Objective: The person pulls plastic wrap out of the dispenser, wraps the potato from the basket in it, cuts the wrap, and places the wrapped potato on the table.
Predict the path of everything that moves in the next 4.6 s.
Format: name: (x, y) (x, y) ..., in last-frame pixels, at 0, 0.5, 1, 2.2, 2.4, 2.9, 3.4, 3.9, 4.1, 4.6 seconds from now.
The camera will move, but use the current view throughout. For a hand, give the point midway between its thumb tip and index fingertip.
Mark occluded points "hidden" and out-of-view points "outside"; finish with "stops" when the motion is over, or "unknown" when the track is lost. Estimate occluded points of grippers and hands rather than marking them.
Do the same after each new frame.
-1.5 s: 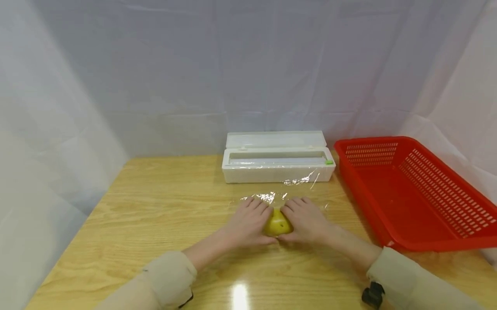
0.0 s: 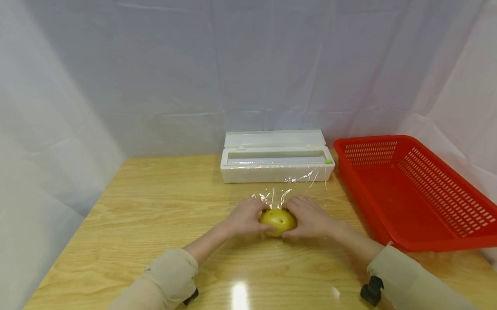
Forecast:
yellow potato: (278, 222) (278, 223) (280, 222) (282, 218) (282, 218) (281, 216) (281, 212) (280, 209) stops
left hand: (266, 220) (266, 218) (269, 210) (272, 221) (272, 220) (271, 215) (271, 211) (270, 210) stops
right hand: (275, 220) (274, 220) (275, 218) (276, 213) (279, 220) (279, 217) (278, 212) (276, 209) stops

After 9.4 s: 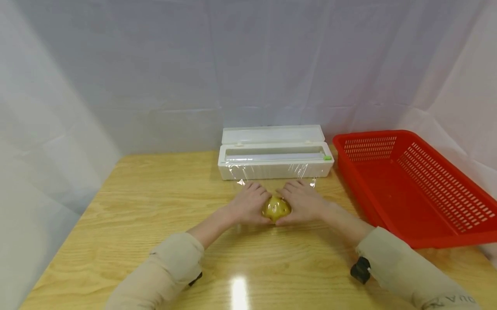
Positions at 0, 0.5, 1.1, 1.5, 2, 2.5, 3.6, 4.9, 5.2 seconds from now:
yellow potato: (276, 208) (274, 207) (275, 205) (274, 205) (273, 204) (275, 203) (276, 203) (276, 195) (275, 191)
left hand: (264, 208) (263, 206) (263, 206) (262, 205) (262, 204) (262, 203) (262, 205) (263, 195) (263, 191)
right hand: (269, 206) (271, 207) (272, 204) (269, 202) (271, 204) (272, 202) (273, 203) (272, 192) (272, 189)

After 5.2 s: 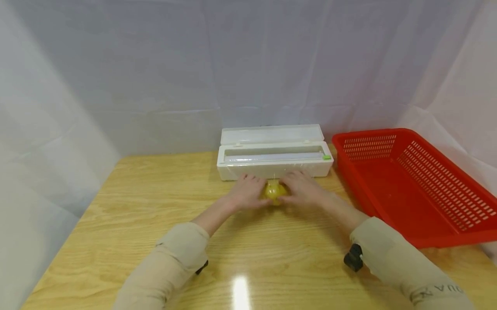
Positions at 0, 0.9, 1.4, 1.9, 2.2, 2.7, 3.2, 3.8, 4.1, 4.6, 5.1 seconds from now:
left hand: (262, 191) (260, 187) (260, 188) (259, 188) (259, 189) (258, 189) (261, 185) (261, 184) (262, 183) (250, 173) (223, 164)
right hand: (271, 189) (271, 187) (271, 187) (271, 187) (272, 188) (271, 187) (270, 186) (272, 185) (273, 182) (283, 166) (299, 155)

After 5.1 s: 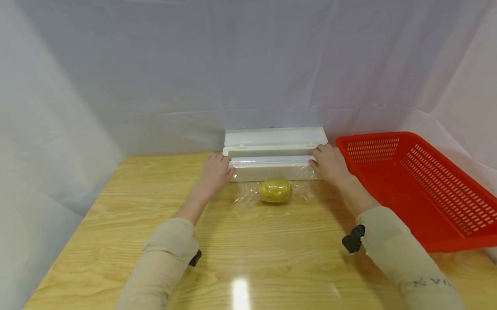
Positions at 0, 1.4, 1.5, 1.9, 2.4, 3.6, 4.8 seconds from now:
left hand: (227, 165) (222, 162) (222, 162) (222, 162) (221, 163) (214, 172) (214, 171)
right hand: (303, 157) (319, 158) (319, 158) (319, 158) (318, 157) (315, 162) (312, 163)

